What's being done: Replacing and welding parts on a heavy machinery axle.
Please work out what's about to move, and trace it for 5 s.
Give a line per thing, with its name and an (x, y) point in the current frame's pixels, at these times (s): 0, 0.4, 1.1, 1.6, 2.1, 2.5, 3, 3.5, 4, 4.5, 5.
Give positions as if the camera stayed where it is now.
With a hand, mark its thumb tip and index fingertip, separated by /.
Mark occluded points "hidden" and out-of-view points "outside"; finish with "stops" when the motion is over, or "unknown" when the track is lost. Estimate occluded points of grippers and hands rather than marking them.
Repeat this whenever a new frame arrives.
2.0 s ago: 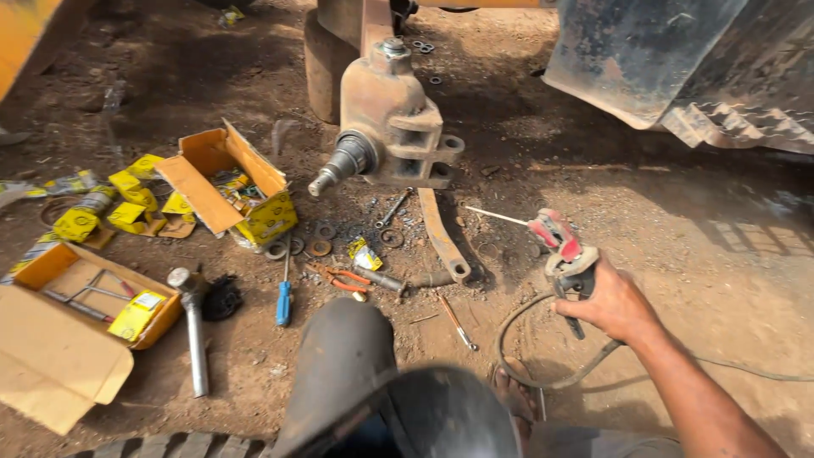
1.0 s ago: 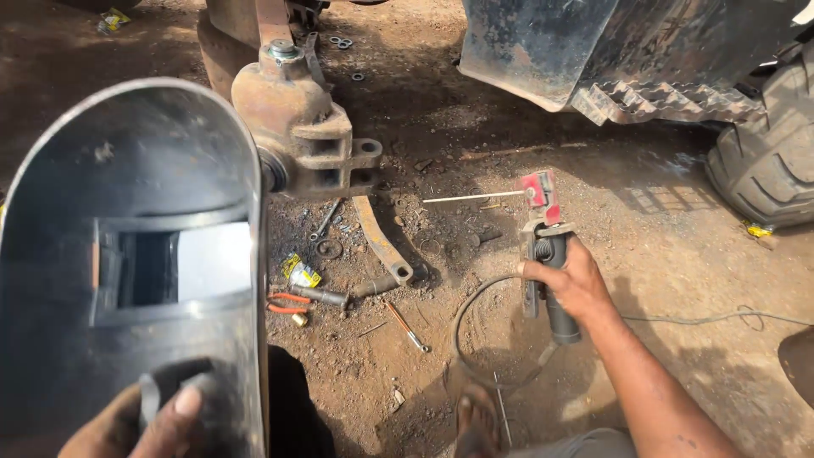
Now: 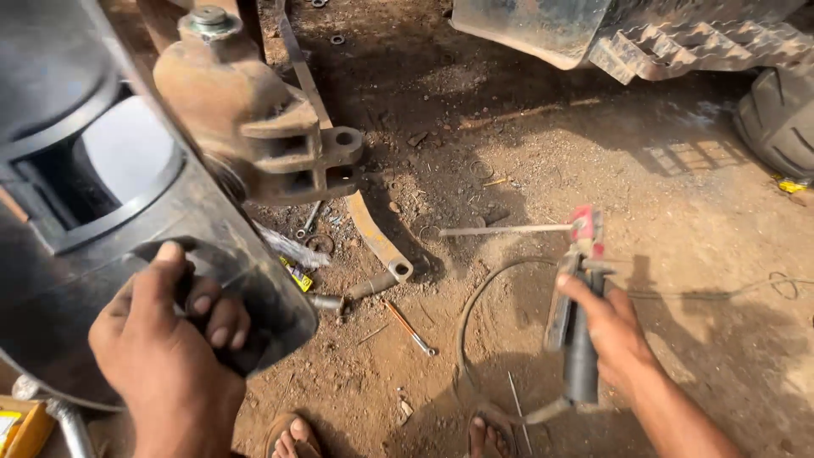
black handheld welding shield: (127, 216) (66, 250) (49, 203) outside outside (35, 153) (388, 246) (357, 239) (263, 189) (263, 182) (277, 184)
red and black electrode holder with rod: (581, 303) (594, 318) (564, 307) (567, 310) (566, 309) (566, 311) (565, 309) (571, 311) (556, 308) (496, 339) (490, 337)
left hand: (171, 251)/(185, 284) (108, 248)/(129, 270) (119, 226)/(135, 248) outside/(27, 280) outside/(30, 272) (165, 225)/(171, 268) (399, 283)/(386, 303) (378, 268)/(368, 288) (301, 228)/(301, 245) (300, 227)/(303, 245) (318, 232)/(312, 251)
right hand: (560, 283)/(562, 295) (575, 290)/(578, 297) (538, 285)/(542, 296) (537, 280)/(546, 293) (535, 283)/(542, 294) (535, 284)/(544, 293) (536, 282)/(548, 289) (540, 284)/(550, 292) (527, 284)/(538, 291) (482, 311)/(489, 325) (479, 310)/(485, 326)

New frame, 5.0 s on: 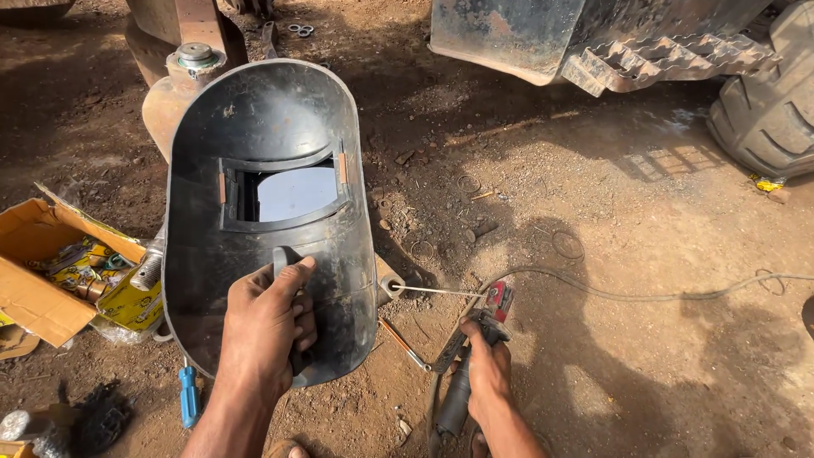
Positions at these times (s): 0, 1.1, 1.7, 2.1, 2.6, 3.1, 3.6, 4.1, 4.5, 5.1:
black handheld welding shield: (270, 223) (192, 213) (207, 216) (208, 210) (198, 202) (348, 237) (411, 275) (286, 211) (309, 223) (396, 271)
red and black electrode holder with rod: (476, 349) (482, 339) (480, 340) (476, 344) (473, 345) (476, 347) (451, 396) (475, 364) stops
left hand: (308, 263)/(303, 280) (247, 252)/(249, 275) (253, 249)/(257, 269) (255, 249)/(260, 266) (252, 247)/(260, 263) (349, 281)/(346, 306) (401, 312)/(383, 337) (317, 253)/(309, 281) (329, 262)/(322, 291) (393, 305)/(374, 336)
right hand: (463, 324)/(472, 339) (467, 318)/(468, 334) (465, 322)/(465, 341) (462, 322)/(464, 338) (463, 323)/(463, 339) (469, 323)/(464, 335) (443, 343)/(451, 336) (479, 341)/(475, 347) (468, 340)/(463, 349) (471, 339)/(459, 343)

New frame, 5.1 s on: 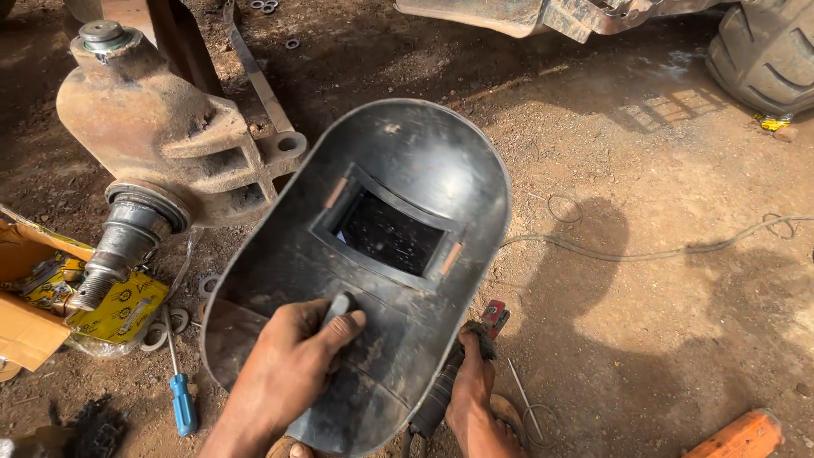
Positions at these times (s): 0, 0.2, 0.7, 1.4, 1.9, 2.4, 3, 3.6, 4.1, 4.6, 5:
black handheld welding shield: (362, 274) (370, 276) (365, 276) (247, 224) (316, 248) (365, 282) (344, 269) (362, 283) (217, 225) (313, 256) (368, 284)
red and black electrode holder with rod: (466, 356) (480, 341) (449, 375) (457, 355) (452, 348) (432, 441) (432, 439) (433, 436) (456, 330) stops
left hand: (361, 314)/(343, 351) (370, 319)/(352, 356) (367, 313)/(348, 353) (282, 271)/(277, 305) (327, 295)/(325, 330) (359, 322)/(335, 357) (349, 307)/(333, 350) (356, 320)/(342, 355) (258, 271)/(253, 311) (324, 295)/(324, 334) (362, 323)/(338, 354)
right hand: (466, 331)/(454, 335) (468, 333)/(452, 339) (423, 351)/(438, 339) (440, 344)/(448, 338) (424, 347)/(440, 342) (434, 357)/(436, 349) (416, 363)/(420, 358) (427, 339)/(434, 333) (429, 329)/(447, 319) (419, 343)/(438, 337) (412, 402)/(428, 387)

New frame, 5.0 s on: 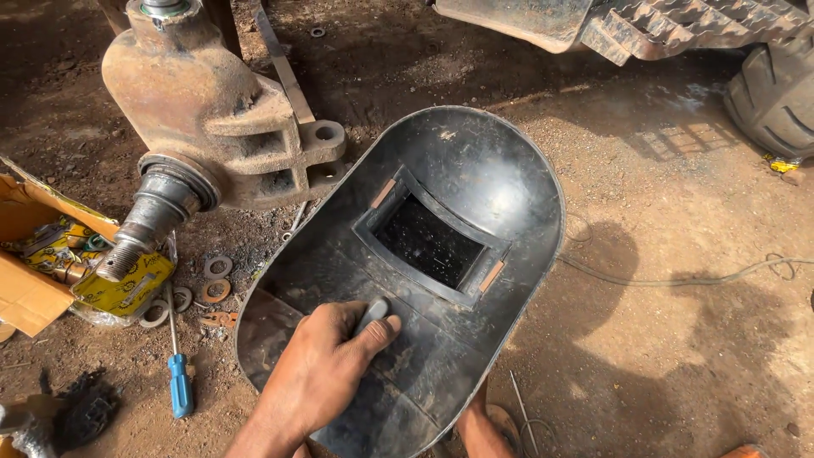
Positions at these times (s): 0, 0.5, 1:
black handheld welding shield: (403, 280) (401, 279) (342, 233)
left hand: (397, 318)/(368, 348) (396, 314)/(370, 349) (349, 281)/(348, 303)
right hand: (420, 402)/(436, 388) (424, 425)/(436, 408) (441, 343)/(458, 321)

